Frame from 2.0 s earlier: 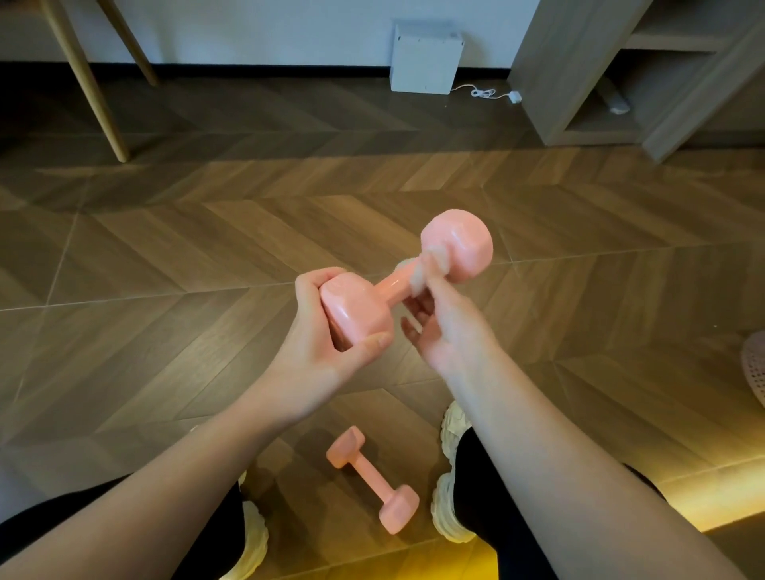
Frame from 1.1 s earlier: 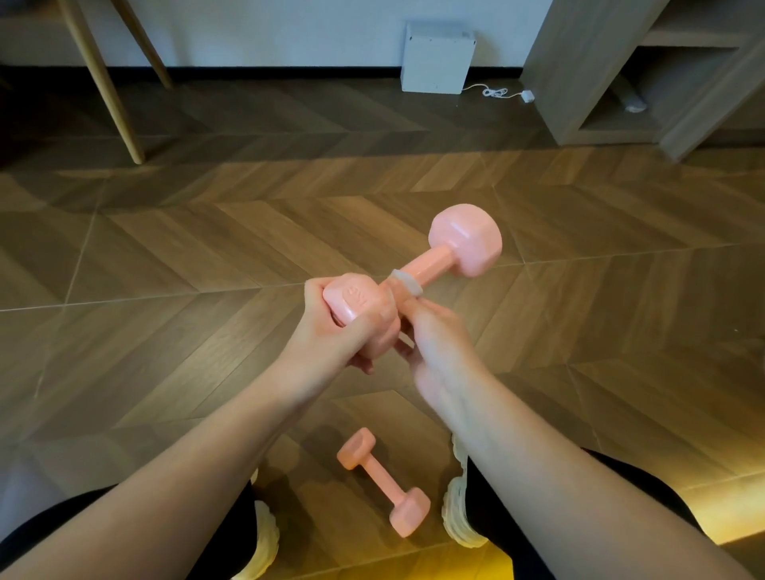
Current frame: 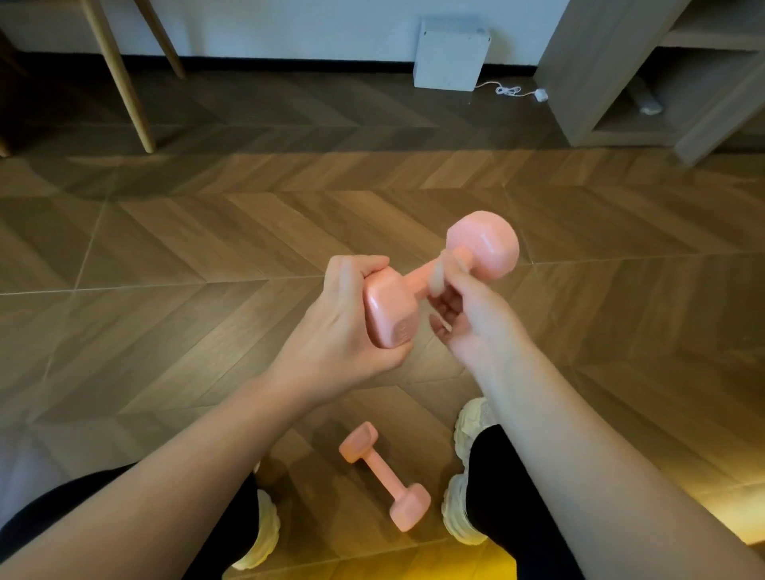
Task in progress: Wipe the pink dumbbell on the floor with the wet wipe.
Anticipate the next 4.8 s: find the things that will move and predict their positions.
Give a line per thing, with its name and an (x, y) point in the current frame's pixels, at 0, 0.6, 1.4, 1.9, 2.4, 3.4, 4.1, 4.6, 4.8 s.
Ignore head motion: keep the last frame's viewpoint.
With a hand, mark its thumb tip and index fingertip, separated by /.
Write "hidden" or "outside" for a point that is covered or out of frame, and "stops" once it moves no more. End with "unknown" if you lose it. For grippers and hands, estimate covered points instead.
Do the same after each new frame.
pink dumbbell: (430, 277) (440, 271) (440, 269) (428, 257) (428, 246) (444, 270) (432, 248) (415, 225) (424, 244)
white wet wipe: (438, 276) (444, 270) (466, 251) (466, 235) (410, 262) (470, 260) (470, 228) (396, 252) (404, 269)
left hand: (415, 343)/(390, 264) (423, 343)/(390, 259) (411, 318)/(386, 286) (352, 257)/(428, 302) (365, 259)/(404, 288) (393, 335)/(395, 272) (345, 246)/(413, 305) (341, 252)/(405, 304) (345, 264)/(379, 299)
right hand: (434, 256)/(429, 270) (441, 251)/(431, 262) (476, 224)/(453, 235) (470, 218)/(445, 215) (395, 271)/(377, 277) (467, 235)/(453, 246) (471, 208)/(461, 204) (376, 262)/(365, 258) (385, 274)/(380, 272)

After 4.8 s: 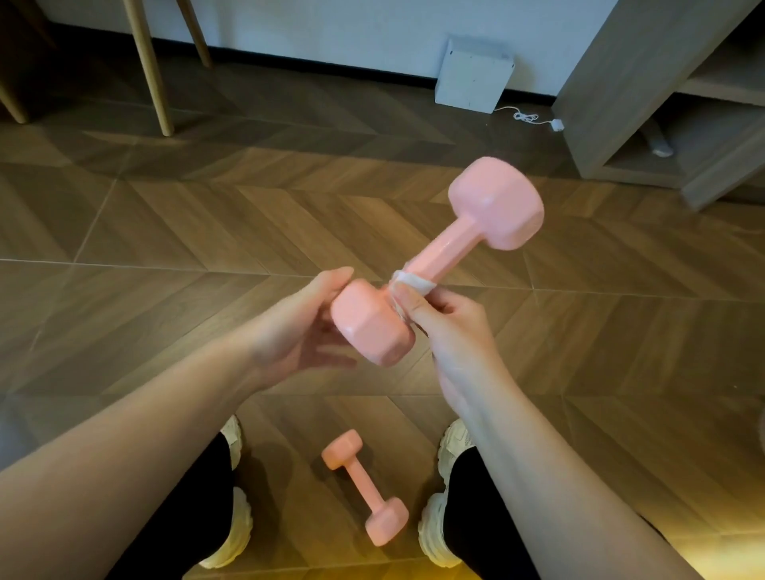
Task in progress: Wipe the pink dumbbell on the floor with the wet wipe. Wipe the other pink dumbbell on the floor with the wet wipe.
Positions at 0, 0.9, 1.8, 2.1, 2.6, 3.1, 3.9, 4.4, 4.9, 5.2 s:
pink dumbbell: (435, 259) (352, 321) (334, 316) (331, 317) (332, 318) (330, 332) stops
pink dumbbell: (365, 484) (365, 484) (365, 484) (365, 484) (365, 484) (365, 484) (360, 471) (329, 379) (283, 329) (294, 329)
white wet wipe: (412, 282) (373, 343) (388, 325) (383, 330) (385, 339) (387, 424) (385, 424) (403, 326) (385, 284) (374, 315)
left hand: (354, 270)/(383, 308) (357, 285)/(362, 297) (332, 310)/(331, 316) (331, 310)/(325, 317) (336, 313)/(324, 320) (335, 417)/(314, 407) (354, 421)/(356, 448) (336, 305)/(350, 343) (336, 267)/(324, 278) (353, 299)/(349, 285)
right hand: (394, 285)/(388, 282) (370, 339)/(369, 346) (391, 327)/(392, 328) (387, 331)/(388, 332) (387, 340)/(388, 342) (391, 424)/(391, 427) (391, 424)/(388, 426) (411, 329)/(407, 336) (398, 287)/(375, 296) (376, 301)/(348, 318)

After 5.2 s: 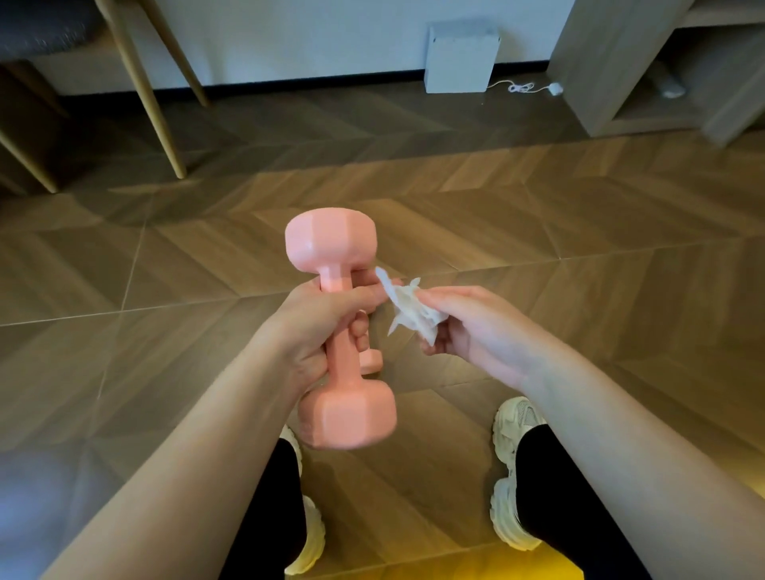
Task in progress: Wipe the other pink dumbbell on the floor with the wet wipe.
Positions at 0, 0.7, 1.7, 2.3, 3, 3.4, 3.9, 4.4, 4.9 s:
pink dumbbell: (339, 335) (334, 336) (351, 348) (357, 332) (357, 333) (362, 335) (368, 339) (368, 345) (367, 348)
white wet wipe: (411, 309) (402, 311) (418, 307) (442, 265) (438, 259) (460, 280) (464, 323) (407, 248) (420, 264)
left hand: (389, 297)/(383, 284) (376, 303)/(366, 291) (404, 322)/(399, 305) (413, 283)/(387, 303) (414, 298)/(393, 312) (416, 294)/(391, 317) (430, 311)/(397, 324) (422, 307)/(397, 340) (426, 308)/(392, 345)
right hand: (411, 296)/(388, 316) (414, 298)/(397, 313) (437, 275)/(416, 290) (450, 261)/(437, 235) (439, 276)/(413, 240) (441, 284)/(429, 270) (451, 275)/(416, 251) (446, 275)/(411, 259) (443, 283)/(405, 267)

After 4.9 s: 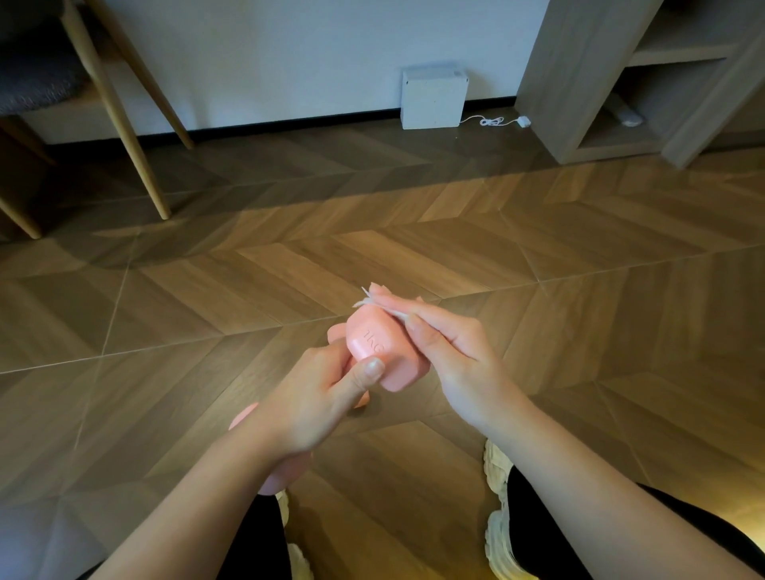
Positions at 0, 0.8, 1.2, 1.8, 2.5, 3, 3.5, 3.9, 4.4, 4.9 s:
pink dumbbell: (335, 395) (336, 390) (342, 388) (339, 382) (336, 378) (332, 379) (342, 401) (338, 388) (343, 399) (347, 389)
white wet wipe: (385, 307) (410, 327) (416, 313) (443, 339) (442, 340) (411, 323) (400, 309) (410, 323) (390, 317) (448, 362)
left hand: (385, 356)/(362, 388) (378, 332)/(364, 375) (379, 324)/(364, 381) (361, 317)/(356, 372) (340, 295)/(382, 338) (341, 294)/(369, 358) (389, 342)/(362, 394) (368, 329)/(357, 374) (398, 358)/(371, 397) (380, 343)/(366, 385)
right hand: (407, 325)/(371, 311) (416, 328)/(379, 309) (423, 317)/(388, 293) (433, 317)/(398, 290) (429, 314)/(394, 293) (420, 323)/(391, 291) (416, 321)/(383, 302) (421, 326)/(390, 303) (415, 326)/(379, 312) (431, 320)/(402, 296)

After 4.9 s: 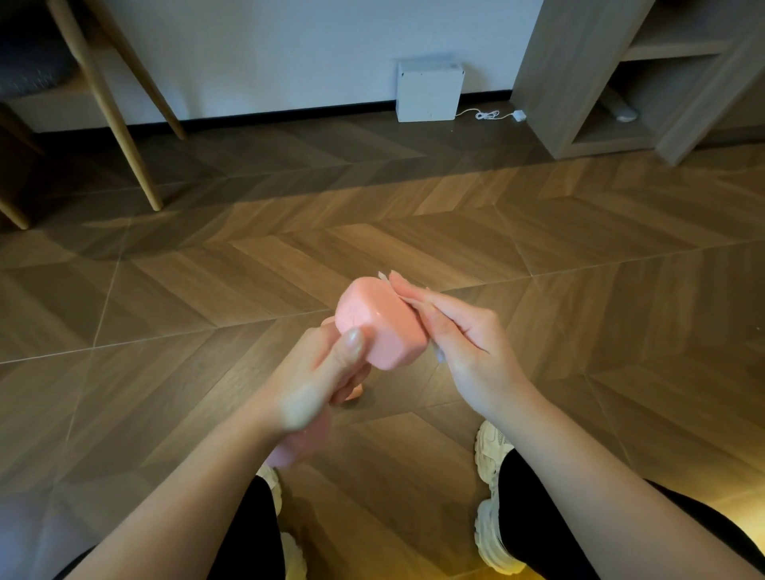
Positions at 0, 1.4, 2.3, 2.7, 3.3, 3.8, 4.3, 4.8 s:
pink dumbbell: (336, 377) (294, 328) (297, 317) (293, 321) (290, 322) (287, 321) (291, 323) (293, 326)
white wet wipe: (438, 352) (400, 336) (373, 347) (366, 350) (362, 351) (359, 349) (369, 343) (369, 344)
left hand: (368, 331)/(356, 373) (277, 274)/(276, 299) (293, 268)/(287, 292) (284, 273)/(279, 295) (286, 275)/(278, 296) (283, 275)/(272, 295) (287, 279)/(277, 300) (289, 281)/(279, 302)
right hand: (421, 309)/(392, 286) (358, 355)/(351, 319) (349, 349)/(356, 326) (346, 351)/(346, 324) (330, 365)/(343, 326) (324, 345)/(338, 329) (344, 321)/(339, 356) (343, 321)/(345, 349)

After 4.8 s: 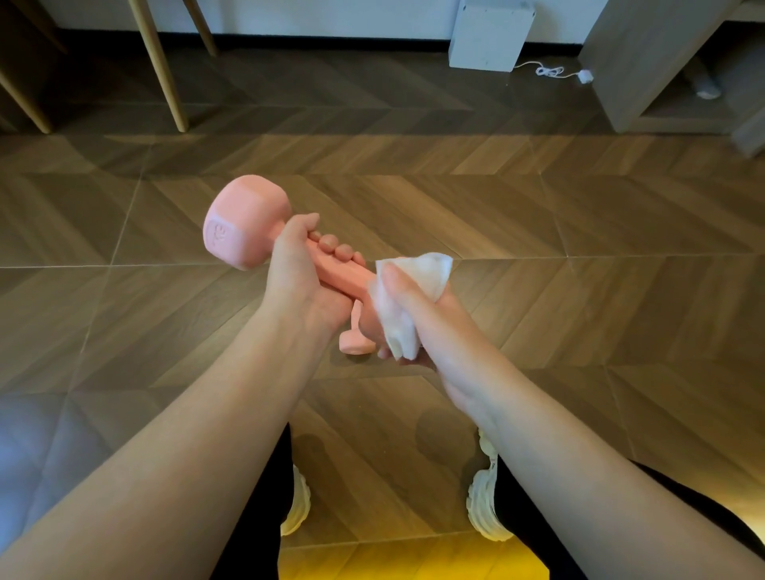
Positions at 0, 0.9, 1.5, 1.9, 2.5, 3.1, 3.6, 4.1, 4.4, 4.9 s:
pink dumbbell: (326, 267) (323, 268) (329, 263) (330, 271) (337, 265) (335, 270) (338, 268) (332, 270) (342, 271) (339, 270)
white wet wipe: (409, 299) (406, 300) (420, 296) (417, 302) (429, 298) (438, 309) (433, 302) (426, 314) (428, 305) (425, 305)
left hand: (327, 217)/(315, 237) (320, 221)/(310, 241) (328, 221)/(313, 241) (326, 219)/(317, 241) (338, 217)/(327, 233) (341, 221)/(327, 237) (344, 224)/(330, 236) (332, 222)/(321, 237) (348, 225)/(334, 240) (342, 215)/(331, 238)
right hand: (386, 269)/(379, 301) (370, 286)/(384, 264) (391, 263)/(381, 272) (385, 277)/(384, 271) (406, 273)/(393, 267) (406, 279)/(394, 262) (401, 279)/(384, 279) (390, 309)/(387, 267) (404, 270)/(395, 275) (399, 280)/(397, 279)

